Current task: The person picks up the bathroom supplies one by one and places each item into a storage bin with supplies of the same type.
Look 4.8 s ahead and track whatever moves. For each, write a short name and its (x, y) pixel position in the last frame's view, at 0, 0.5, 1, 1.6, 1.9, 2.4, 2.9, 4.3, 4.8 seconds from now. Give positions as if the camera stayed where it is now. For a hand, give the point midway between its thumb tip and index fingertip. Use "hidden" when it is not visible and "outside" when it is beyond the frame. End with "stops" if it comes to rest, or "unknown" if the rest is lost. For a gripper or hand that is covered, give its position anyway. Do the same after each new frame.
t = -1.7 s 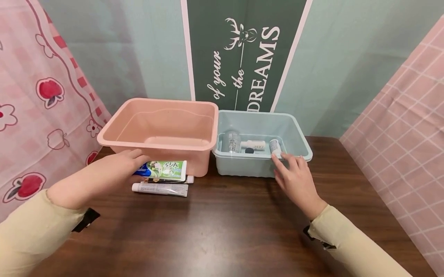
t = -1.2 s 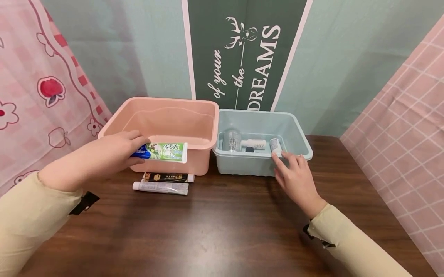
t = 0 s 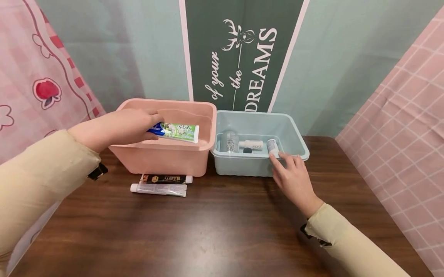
green and blue toothpaste tube: (173, 132) (172, 125) (170, 120) (179, 113) (180, 110) (179, 111) (180, 117) (174, 143) (174, 143)
left hand: (163, 132) (162, 126) (162, 120) (170, 115) (172, 112) (171, 111) (173, 114) (170, 113) (169, 121)

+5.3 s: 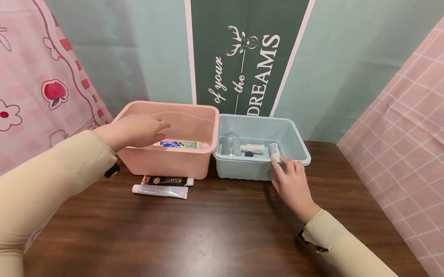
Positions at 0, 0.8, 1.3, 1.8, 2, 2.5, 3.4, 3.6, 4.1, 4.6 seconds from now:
silver-white toothpaste tube: (160, 191) (160, 191) (160, 191) (160, 191) (160, 191) (160, 191) (162, 200) (161, 200) (161, 191) (159, 177)
left hand: (169, 133) (166, 150) (165, 162) (166, 177) (166, 183) (164, 191) (164, 202) (164, 203) (162, 194) (160, 180)

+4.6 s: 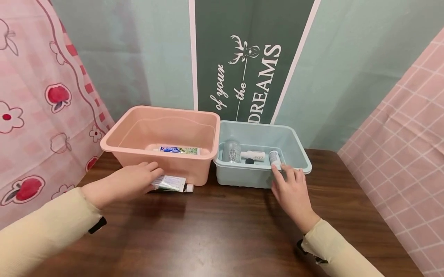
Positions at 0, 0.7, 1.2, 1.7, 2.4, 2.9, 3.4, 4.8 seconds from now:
silver-white toothpaste tube: (159, 182) (159, 166) (164, 157) (168, 148) (172, 137) (170, 136) (167, 131) (174, 124)
left hand: (160, 185) (159, 169) (161, 160) (164, 150) (164, 138) (163, 139) (165, 132) (177, 111)

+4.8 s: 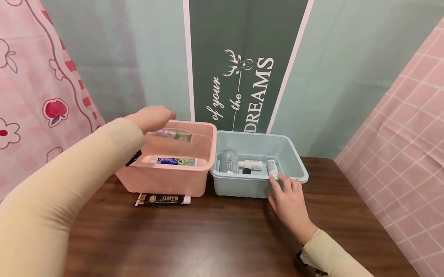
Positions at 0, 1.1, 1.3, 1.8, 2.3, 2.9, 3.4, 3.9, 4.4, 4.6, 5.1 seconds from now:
silver-white toothpaste tube: (171, 135) (175, 157) stops
left hand: (173, 121) (171, 139) (170, 142) (163, 154) (163, 165) (161, 176) (161, 186) (162, 198) (165, 204) (165, 206) (167, 209)

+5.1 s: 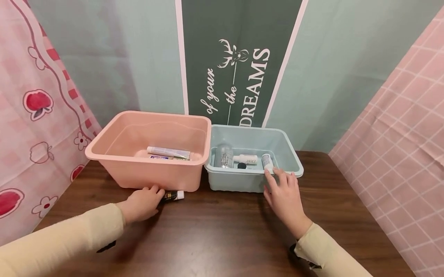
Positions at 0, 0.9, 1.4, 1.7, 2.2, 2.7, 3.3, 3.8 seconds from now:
black toothpaste tube with white cap: (160, 196) (158, 200) (154, 196) (152, 193) (150, 181) (159, 174) (168, 156) (170, 140)
left hand: (161, 206) (158, 204) (154, 201) (152, 198) (147, 186) (156, 177) (163, 160) (163, 142)

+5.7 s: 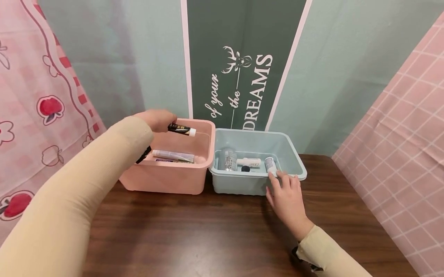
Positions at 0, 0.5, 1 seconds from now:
black toothpaste tube with white cap: (174, 128) (181, 156) (181, 156)
left hand: (171, 128) (176, 119) unknown

